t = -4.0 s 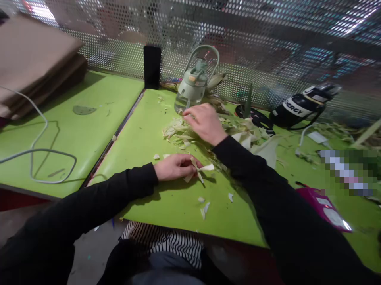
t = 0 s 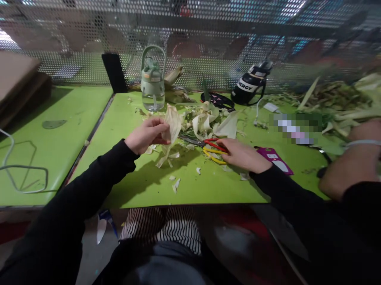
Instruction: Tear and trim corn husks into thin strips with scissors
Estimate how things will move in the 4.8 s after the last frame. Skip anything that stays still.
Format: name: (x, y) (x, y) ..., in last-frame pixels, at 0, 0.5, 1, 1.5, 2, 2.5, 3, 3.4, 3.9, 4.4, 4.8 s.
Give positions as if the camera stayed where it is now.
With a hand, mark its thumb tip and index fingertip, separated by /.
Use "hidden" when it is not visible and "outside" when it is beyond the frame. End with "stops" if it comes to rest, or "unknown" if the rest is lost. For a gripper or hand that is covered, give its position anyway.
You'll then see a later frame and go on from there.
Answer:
wide pale corn husk: (171, 129) (167, 116) (191, 112) (197, 117) (192, 117) (197, 130) (182, 132) (179, 138) (180, 139) (179, 141) (177, 146)
red and yellow scissors: (208, 146) (219, 136) (225, 136) (227, 137) (227, 140) (226, 148) stops
left hand: (170, 126)/(169, 129) (167, 118)/(169, 122) (182, 115)/(179, 124) (190, 119)/(186, 129) (188, 117)/(187, 125) (196, 122)/(199, 129) (175, 122)/(181, 131) (174, 123)/(176, 126) (175, 125)/(175, 128) (175, 126)/(171, 130) (174, 127)/(171, 133)
right hand: (222, 153)/(217, 149) (231, 143)/(225, 138) (211, 144)/(223, 139) (215, 144)/(226, 145) (220, 145)/(231, 147) (199, 116)/(200, 121) (183, 119)/(186, 128) (180, 129)/(184, 141) (183, 127)/(188, 140) (182, 126)/(187, 130) (179, 129)/(182, 132)

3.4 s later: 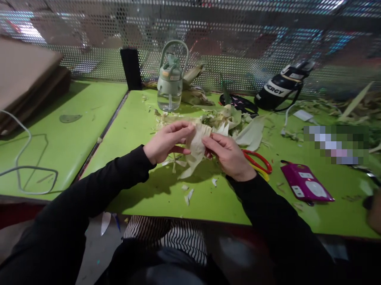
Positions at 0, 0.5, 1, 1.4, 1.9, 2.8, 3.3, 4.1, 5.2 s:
wide pale corn husk: (197, 146) (198, 147) (197, 149) (194, 154) (193, 154) (197, 136) (198, 135) (194, 135) (198, 142)
red and yellow scissors: (256, 161) (256, 161) (256, 161) (256, 161) (256, 161) (241, 155) hidden hidden (237, 164)
left hand: (192, 128)/(195, 131) (194, 130)/(193, 134) (193, 131)/(189, 136) (192, 132)/(188, 139) (198, 143)/(196, 148) (197, 137)/(189, 147) (197, 137)/(188, 146) (194, 135)/(188, 143) (196, 142)/(187, 151)
right hand: (200, 136)/(202, 149) (204, 134)/(207, 148) (203, 133)/(207, 137) (199, 136)/(201, 138) (203, 132)/(204, 136) (246, 161)/(254, 161) unknown

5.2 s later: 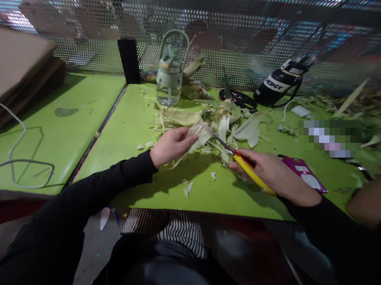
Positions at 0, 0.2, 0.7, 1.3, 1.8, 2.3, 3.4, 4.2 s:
wide pale corn husk: (198, 135) (198, 136) (200, 142) (198, 132) (185, 123) (207, 148) (196, 169) (192, 163)
red and yellow scissors: (237, 156) (237, 157) (242, 155) (259, 154) stops
left hand: (197, 136)/(187, 144) (197, 137)/(186, 145) (197, 142)/(186, 148) (194, 126)/(198, 135) (179, 114)/(180, 121) (199, 132)/(196, 136) (198, 131)/(193, 144) (199, 129)/(197, 142)
right hand: (223, 162)/(232, 164) (224, 162)/(234, 167) (229, 161)/(235, 161) (195, 146)/(201, 150) (193, 142)/(196, 145) (209, 121)/(213, 130) (202, 143)/(194, 141) (201, 136)/(202, 136)

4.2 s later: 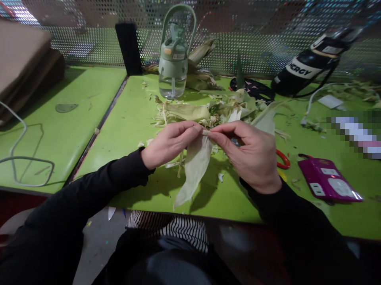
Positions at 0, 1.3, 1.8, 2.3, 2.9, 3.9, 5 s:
left hand: (205, 126)/(203, 141) (209, 124)/(195, 143) (213, 132)/(201, 137) (212, 137)/(204, 138) (207, 134)/(204, 144) (206, 134)/(201, 145) (208, 132)/(207, 142)
right hand: (207, 135)/(208, 134) (207, 135)/(209, 136) (206, 136)/(208, 142) (207, 134)/(207, 134) (208, 134)/(203, 135) (209, 137)/(203, 134) (213, 136)/(208, 131)

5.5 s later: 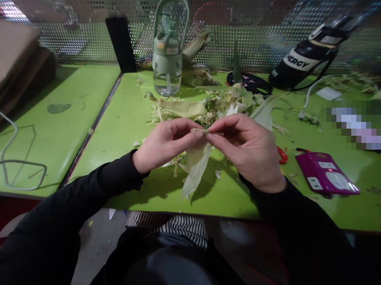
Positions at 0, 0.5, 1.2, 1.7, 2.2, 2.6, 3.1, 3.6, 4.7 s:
left hand: (207, 131)/(205, 137) (209, 127)/(202, 132) (208, 128)/(202, 134) (208, 133)/(197, 134) (208, 129)/(199, 138) (208, 131)/(200, 134) (204, 132)/(199, 138) (205, 130)/(198, 137) (207, 129)/(199, 140)
right hand: (205, 135)/(209, 131) (211, 131)/(209, 123) (210, 129)/(209, 126) (209, 130)/(205, 126) (206, 131)/(207, 122) (206, 131)/(204, 128) (208, 133)/(199, 131) (206, 137)/(196, 133) (205, 132)/(203, 126)

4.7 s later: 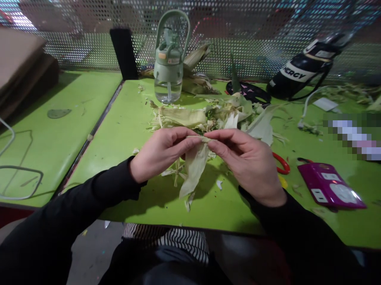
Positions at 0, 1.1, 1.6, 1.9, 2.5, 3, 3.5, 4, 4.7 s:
wide pale corn husk: (195, 165) (195, 174) (198, 176) (193, 179) (194, 176) (198, 180) (203, 184) (206, 189) (196, 174)
left hand: (208, 139)/(199, 150) (211, 146)/(200, 144) (207, 147)/(201, 143) (203, 144)/(201, 141) (208, 145)/(201, 137) (208, 147)/(199, 145) (212, 150)/(198, 145) (207, 146)/(196, 145) (206, 146)/(200, 141)
right hand: (205, 142)/(203, 136) (205, 144)/(205, 142) (207, 145)/(203, 142) (207, 148)/(203, 146) (205, 147)/(204, 142) (202, 148)/(202, 139) (206, 145)/(205, 144) (204, 148)/(201, 145) (204, 146)/(205, 144)

